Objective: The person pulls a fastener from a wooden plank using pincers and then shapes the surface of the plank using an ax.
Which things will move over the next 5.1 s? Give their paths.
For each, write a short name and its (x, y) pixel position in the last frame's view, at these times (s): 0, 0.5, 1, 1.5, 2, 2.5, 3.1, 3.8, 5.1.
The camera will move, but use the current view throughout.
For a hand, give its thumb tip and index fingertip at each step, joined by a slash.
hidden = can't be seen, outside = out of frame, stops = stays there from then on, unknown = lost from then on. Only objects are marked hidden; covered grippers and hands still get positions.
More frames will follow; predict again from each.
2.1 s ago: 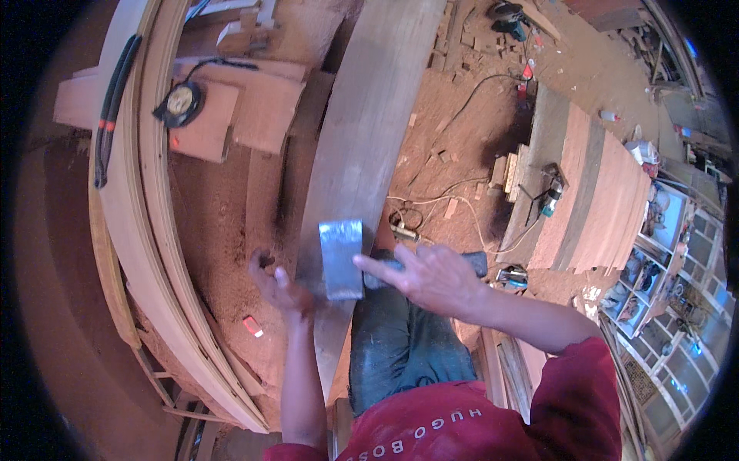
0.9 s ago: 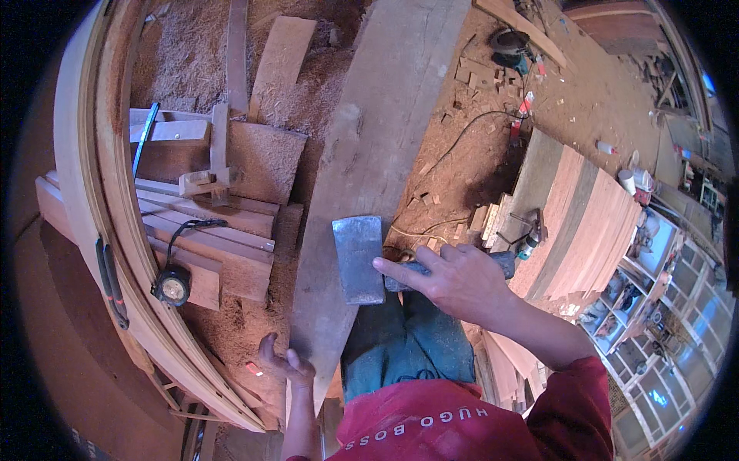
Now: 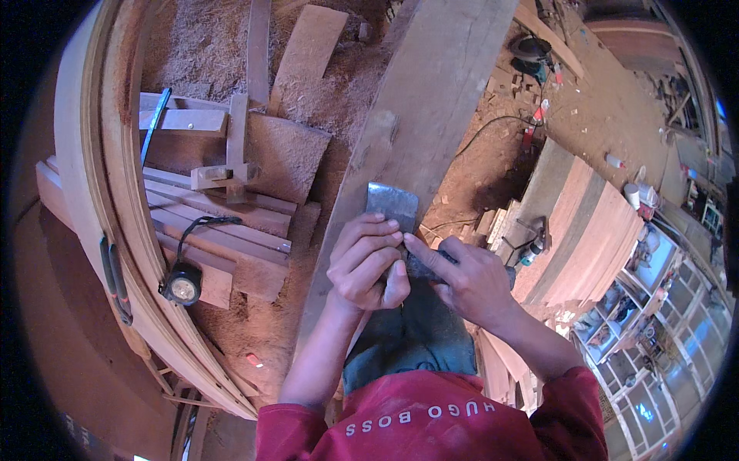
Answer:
ax with steel head and dark handle: (403, 234) (411, 234) (405, 234) (403, 232) (393, 230) (398, 230) (498, 149) (471, 126) (452, 172)
left hand: (404, 255)/(401, 248) (412, 255)/(405, 252) (405, 252)/(396, 247) (408, 262)/(395, 258) (381, 253)/(375, 250) (392, 265)/(380, 258) (532, 243)/(521, 201) (432, 147)/(406, 129) (526, 159)/(505, 142)
right hand: (439, 283)/(410, 237) (459, 271)/(420, 233) (437, 282)/(412, 232) (438, 278)/(415, 237) (425, 281)/(399, 235) (416, 288)/(402, 238) (506, 219)/(505, 163) (492, 158)/(493, 127) (490, 219)/(487, 206)

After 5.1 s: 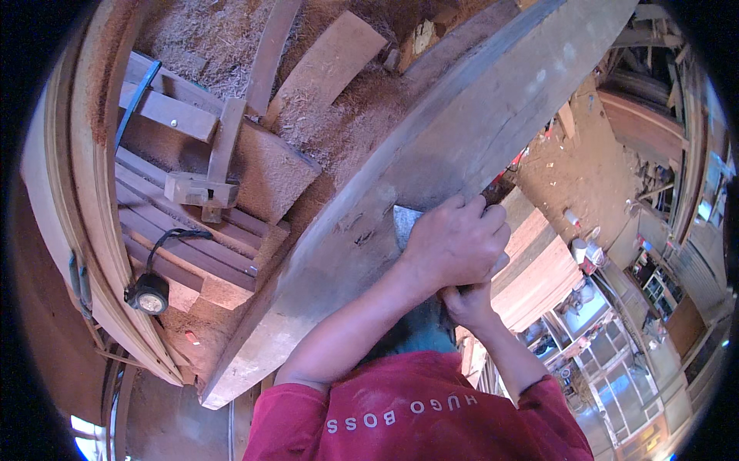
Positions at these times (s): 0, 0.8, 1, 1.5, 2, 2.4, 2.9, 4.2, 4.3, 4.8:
ax with steel head and dark handle: (425, 236) (458, 243) (442, 249) (445, 235) (428, 228) (457, 264) (670, 288) (471, 265) (458, 291) (413, 333)
left hand: (496, 258)/(484, 239) (493, 240)/(478, 229) (504, 261)/(490, 248) (488, 243)/(476, 229) (483, 244)/(473, 229) (448, 250)/(445, 218) (314, 261)/(290, 234) (310, 245)/(287, 221) (310, 245)/(287, 220) (307, 234)/(284, 209)
right hand: (443, 280)/(445, 268) (442, 270)/(446, 252) (445, 290)/(446, 282) (440, 264)/(442, 256) (427, 270)/(436, 253) (448, 289)/(454, 269) (640, 261)/(630, 256) (465, 286)/(470, 285) (454, 310)/(461, 306) (405, 347)/(409, 348)

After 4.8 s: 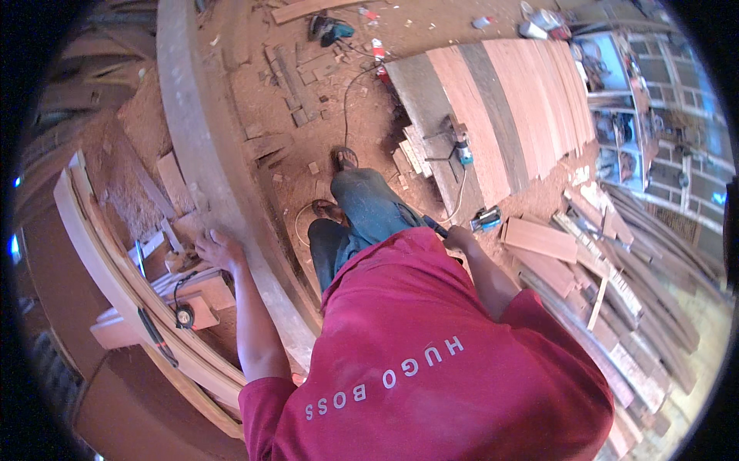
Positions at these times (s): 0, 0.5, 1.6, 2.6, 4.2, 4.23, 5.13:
ax with steel head and dark handle: (436, 227) (435, 227) (457, 178) (385, 219) hidden hidden (482, 324)
left hand: (215, 229)/(203, 231) (309, 253)/(308, 255) (317, 237)/(320, 240) (284, 102)/(275, 111) (465, 217)/(455, 209) (466, 219)/(457, 211) (519, 226)/(511, 226)
right hand: (442, 244)/(453, 242) (442, 242)/(445, 243) (467, 197)/(468, 198) (376, 238)/(376, 242) (362, 309)/(353, 304) (359, 309)/(350, 305) (480, 328)/(474, 332)

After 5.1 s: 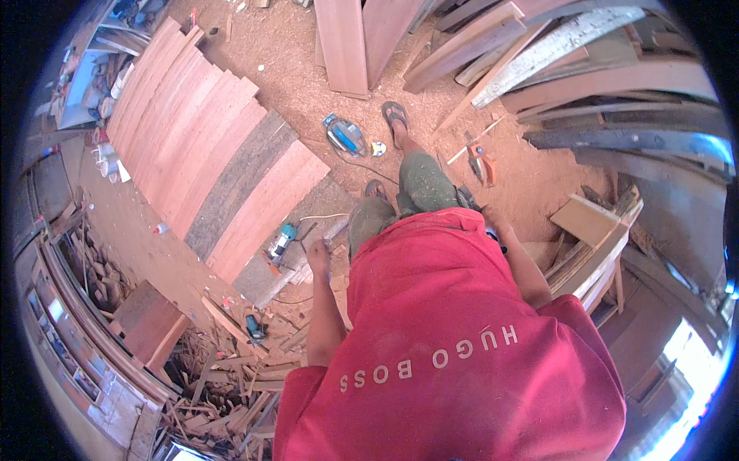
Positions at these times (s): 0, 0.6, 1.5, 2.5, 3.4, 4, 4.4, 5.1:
ax with steel head and dark handle: (471, 203) (482, 135) (456, 128) (473, 134) (361, 65) (294, 22) (264, 0) outside
left hand: (321, 238)/(327, 244) (386, 147)/(385, 148) (385, 135)/(383, 135) (389, 108)/(389, 110) (251, 69)/(255, 76) (212, 26)/(214, 25) outside (171, 1)/(171, 5)
right hand: (474, 218)/(482, 215) (479, 146)/(486, 149) (379, 122)/(383, 126) (475, 148)/(482, 152) (354, 72)/(367, 79) (282, 25)/(293, 31) (266, 0)/(276, 4) outside

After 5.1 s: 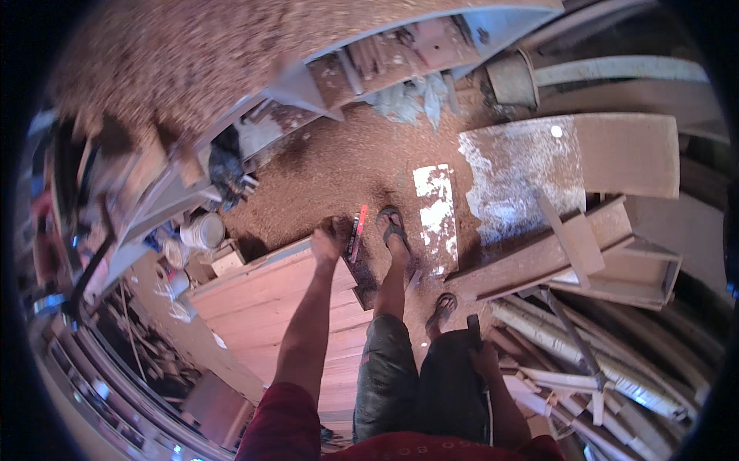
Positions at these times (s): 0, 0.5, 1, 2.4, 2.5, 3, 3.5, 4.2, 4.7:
ax with steel head and dark handle: (475, 335) (449, 276) (437, 240) (442, 232) (441, 232) (441, 232) (442, 228) (423, 386) (337, 394)
left hand: (336, 223)/(331, 220) (382, 161)/(379, 149) (404, 133)/(401, 133) (432, 104)/(427, 98) (408, 100)/(403, 93) (378, 93)/(372, 89) (394, 113)/(386, 111) (365, 211)/(360, 200) (528, 340)/(527, 336)
right hand: (469, 351)/(480, 344) (433, 291)/(435, 294) (434, 253)/(437, 257) (440, 245)/(441, 246) (439, 245)/(441, 247) (441, 246)/(442, 248) (434, 240)/(433, 240) (413, 387)/(408, 385) (324, 395)/(319, 393)

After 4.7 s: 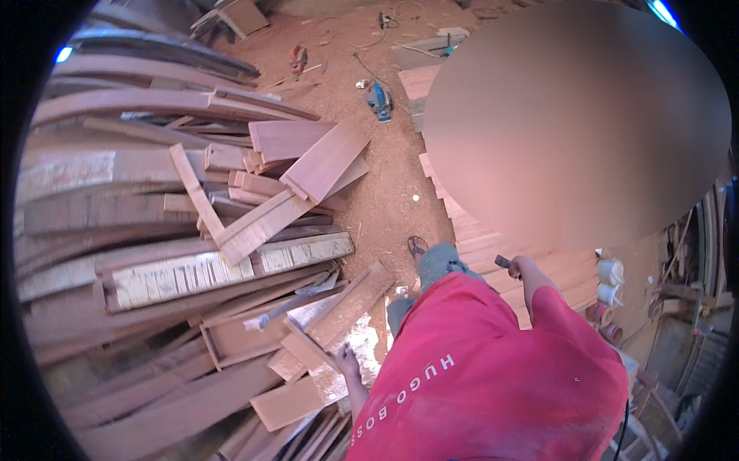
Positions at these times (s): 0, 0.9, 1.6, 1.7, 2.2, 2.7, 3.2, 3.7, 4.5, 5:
ax with steel head and dark handle: (506, 264) (448, 203) (435, 72) (433, 57) (394, 36) (388, 28) (440, 0) outside outside outside
left hand: (349, 349)/(347, 343) (291, 181)/(294, 177) (300, 98)/(300, 98) (303, 95)/(303, 96) (273, 30)/(274, 31) outside outside outside outside outside
right hand: (515, 276)/(518, 277) (435, 202)/(439, 201) (427, 83)/(435, 86) (422, 67)/(428, 70) (381, 39)/(389, 45) (373, 26)/(379, 35) outside/(433, 4) outside outside outside

